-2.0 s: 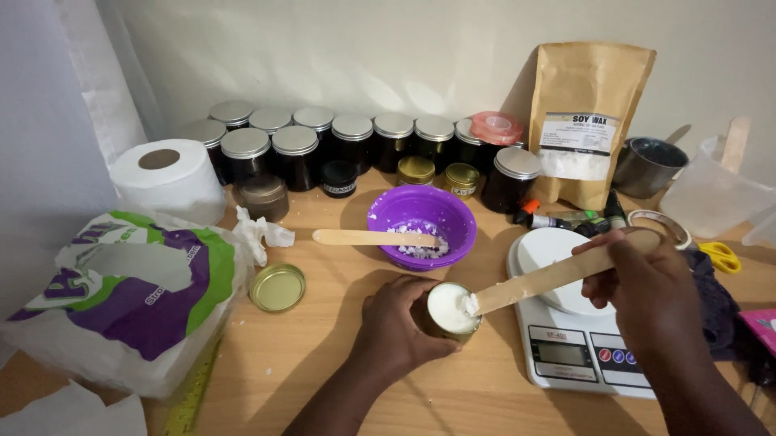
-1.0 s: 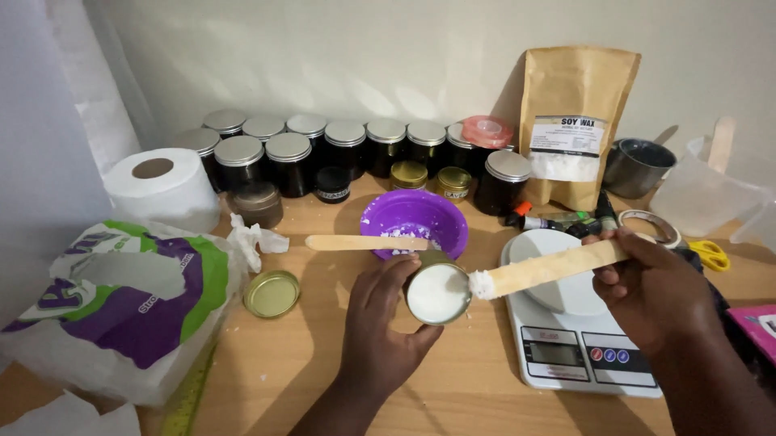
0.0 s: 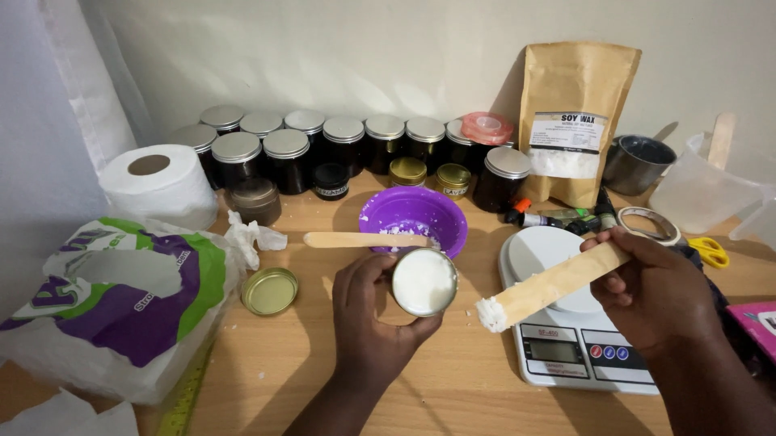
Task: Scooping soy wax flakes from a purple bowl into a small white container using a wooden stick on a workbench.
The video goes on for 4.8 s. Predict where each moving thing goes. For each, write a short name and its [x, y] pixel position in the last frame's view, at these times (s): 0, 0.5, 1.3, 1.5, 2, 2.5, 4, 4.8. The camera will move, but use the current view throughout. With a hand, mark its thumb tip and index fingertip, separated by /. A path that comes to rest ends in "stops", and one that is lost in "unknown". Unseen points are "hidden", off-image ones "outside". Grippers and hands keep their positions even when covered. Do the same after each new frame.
small gold tin of white wax: [423, 281] [416, 277] [446, 324] [442, 322] [443, 320] [444, 322] stops
wooden stick with waxy tip: [558, 282] [558, 278] [573, 268] [572, 268] [547, 278] [506, 296] [535, 277] [520, 277]
left hand: [436, 309]/[391, 258] [426, 304]/[385, 258] [457, 360]/[429, 306] [454, 359]/[427, 306] [453, 361]/[437, 296] [453, 367]/[440, 299] [450, 373]/[441, 288] [448, 373]/[443, 304]
right hand: [613, 228]/[608, 240] [628, 228]/[629, 232] [631, 221]/[628, 231] [629, 222]/[627, 229] [593, 234]/[573, 251] [555, 257]/[544, 264] [583, 249]/[566, 257] [564, 246]/[541, 262]

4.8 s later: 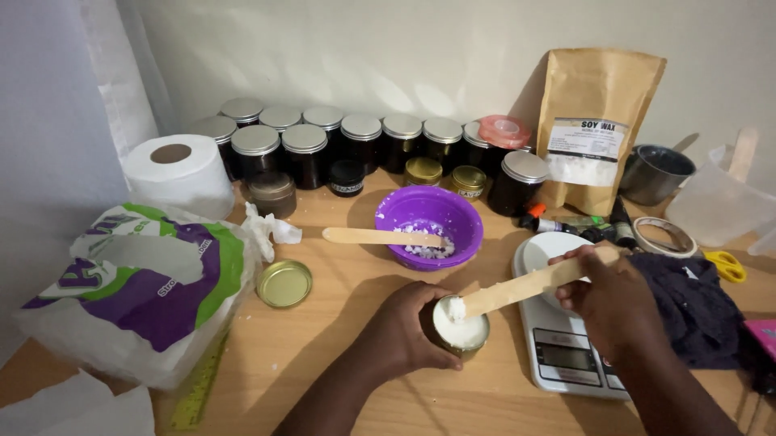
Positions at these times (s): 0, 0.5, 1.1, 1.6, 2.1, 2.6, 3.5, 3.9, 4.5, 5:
wooden stick with waxy tip: [536, 282] [551, 281] [548, 282] [531, 285] [560, 280] [546, 280] [549, 281] [520, 287] [547, 282] [537, 282]
left hand: [462, 373]/[458, 304] [463, 378]/[453, 287] [465, 375]/[462, 300] [458, 372]/[459, 287] [467, 373]/[453, 297] [459, 367]/[462, 298] [465, 376]/[461, 304] [454, 374]/[451, 278] [457, 374]/[457, 299] [453, 373]/[456, 274]
right hand: [582, 253]/[557, 268] [606, 245]/[575, 263] [604, 244]/[566, 266] [577, 250]/[565, 262] [615, 244]/[580, 261] [600, 242]/[566, 263] [605, 242]/[569, 263] [568, 254]/[557, 263] [600, 244]/[565, 263] [583, 249]/[563, 264]

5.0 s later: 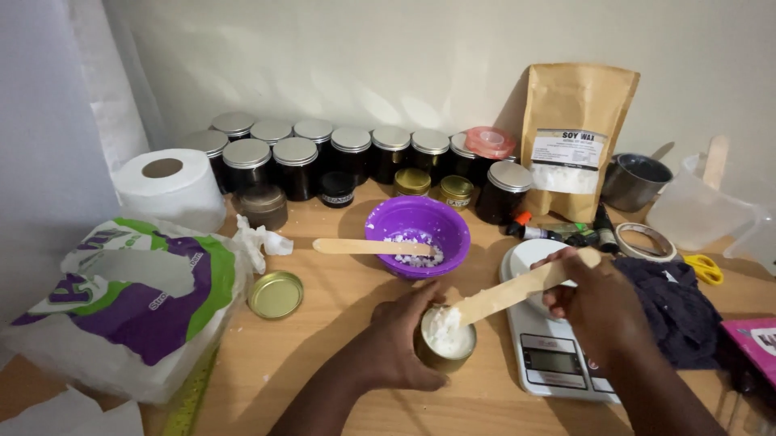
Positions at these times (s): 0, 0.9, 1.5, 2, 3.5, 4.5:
small gold tin of white wax: [446, 338] [441, 331] [440, 329] [441, 329] [443, 331] [418, 186]
wooden stick with waxy tip: [521, 287] [533, 293] [549, 280] [539, 282] [508, 286] [510, 216]
left hand: [441, 378]/[443, 281] [441, 368]/[440, 303] [443, 371]/[437, 301] [445, 375]/[440, 307] [439, 374]/[434, 289] [388, 191]/[424, 163]
right hand: [564, 254]/[546, 269] [562, 269]/[544, 289] [596, 248]/[558, 265] [584, 247]/[551, 267] [553, 254]/[531, 267] [551, 214]/[550, 224]

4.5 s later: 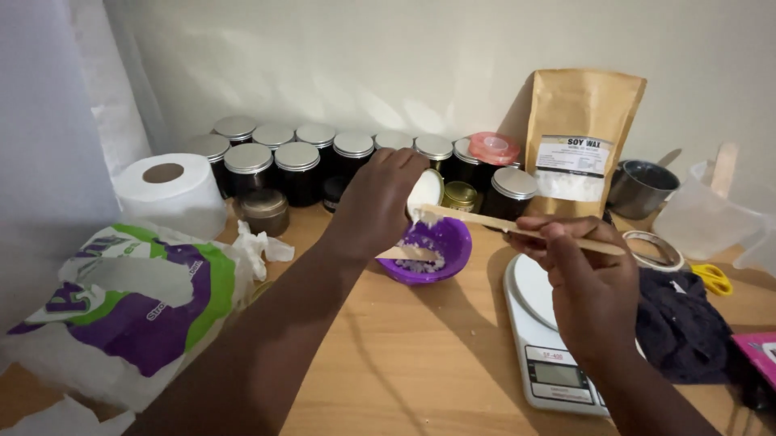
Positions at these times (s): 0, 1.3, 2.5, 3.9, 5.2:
small gold tin of white wax: [421, 194] [449, 329] [440, 346] stops
wooden stick with waxy tip: [515, 228] [488, 273] [410, 244] [475, 231] [459, 269]
wooden stick: [394, 252] [394, 252] [374, 258] [423, 269] [364, 256]
left hand: [390, 198]/[426, 170] [464, 367]/[440, 305] [317, 245]/[356, 239] [417, 261]/[420, 244] [350, 252]/[356, 239]
right hand: [559, 226]/[557, 236] [516, 283]/[516, 279] [443, 311]/[430, 272] [507, 246]/[499, 234] [476, 301]/[461, 266]

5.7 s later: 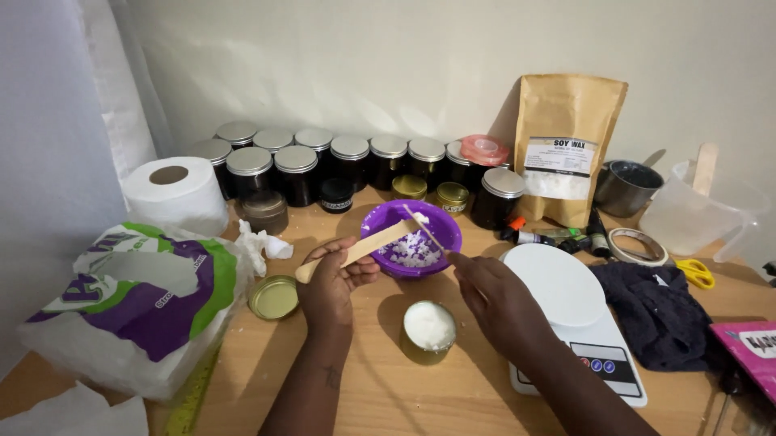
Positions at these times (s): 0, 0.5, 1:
wooden stick with waxy tip: [430, 235] [436, 233] [483, 238]
wooden stick: [360, 248] [372, 252] [400, 256]
left hand: [344, 253]/[354, 241] [360, 252]/[373, 243] [392, 261]/[409, 253]
right hand: [459, 283]/[447, 256] [466, 276]/[456, 256] [514, 244]/[500, 236]

